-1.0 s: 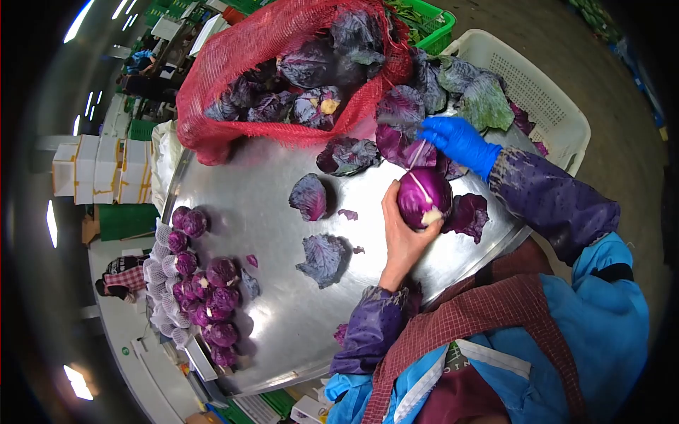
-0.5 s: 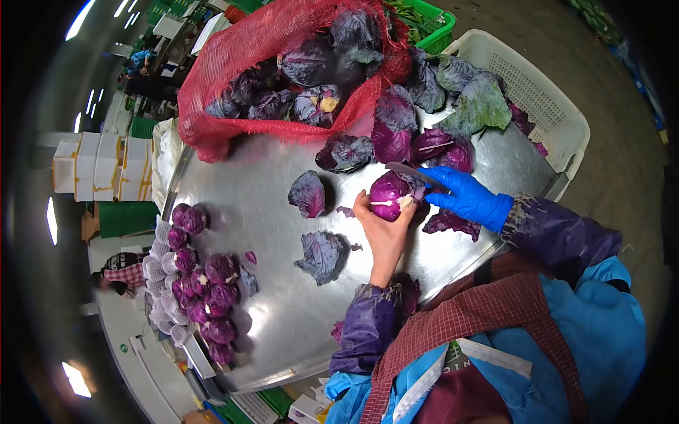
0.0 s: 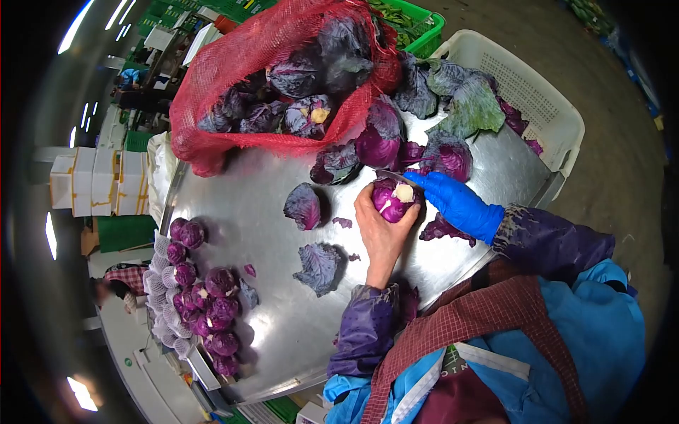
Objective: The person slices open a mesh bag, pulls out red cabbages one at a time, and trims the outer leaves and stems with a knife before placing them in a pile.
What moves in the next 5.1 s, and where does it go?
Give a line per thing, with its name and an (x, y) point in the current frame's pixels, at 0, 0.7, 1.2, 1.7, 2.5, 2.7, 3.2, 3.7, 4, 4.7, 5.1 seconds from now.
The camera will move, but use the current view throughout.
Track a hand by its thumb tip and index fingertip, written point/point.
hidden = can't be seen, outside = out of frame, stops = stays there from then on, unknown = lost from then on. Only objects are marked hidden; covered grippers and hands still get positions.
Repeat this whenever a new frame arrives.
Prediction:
red cabbage head: (395, 199) (386, 217) (385, 213) (393, 212) (389, 217) (389, 220) (384, 221) (373, 221) (374, 221) (390, 209) (389, 200)
curved knife: (398, 177) (402, 123) (401, 197) (394, 138) (386, 179) (376, 196) (403, 109) (414, 144) (390, 156) (383, 198) (392, 167)
left hand: (416, 208)/(372, 185) (399, 229)/(356, 214) (404, 219)/(355, 213) (415, 222)/(365, 213) (396, 244)/(360, 206) (399, 245)/(363, 203) (396, 230)/(358, 209) (361, 226)/(341, 217) (340, 239)/(363, 209) (412, 222)/(355, 200) (413, 209)/(361, 191)
right hand: (426, 216)/(410, 175) (407, 148)/(405, 136) (437, 203)/(420, 192) (410, 159)/(409, 155) (400, 196)/(384, 162) (400, 211)/(389, 190) (415, 146)/(419, 136) (429, 168)/(429, 162) (401, 189)/(394, 168) (426, 220)/(396, 194) (405, 199)/(377, 182)

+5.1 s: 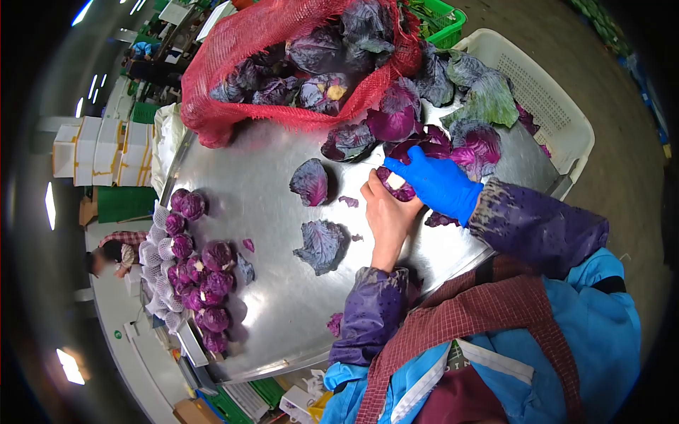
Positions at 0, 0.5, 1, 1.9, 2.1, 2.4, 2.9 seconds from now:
red cabbage head: (400, 181) (402, 199) (412, 197) (401, 197) (409, 193) (414, 196) (387, 201)
curved knife: (405, 149) (414, 121) (408, 157) (390, 185) (399, 151) (411, 107) (399, 131)
left hand: (423, 192)/(372, 170) (421, 212)/(369, 186) (432, 211)/(378, 185) (425, 210)/(372, 183) (428, 210)/(377, 179) (425, 217)/(388, 180) (373, 208)/(371, 185)
right hand: (416, 181)/(390, 161) (423, 141)/(425, 130) (424, 185)/(434, 181) (416, 197)/(395, 172) (414, 179)/(397, 161) (424, 133)/(422, 128) (435, 157)/(427, 140)

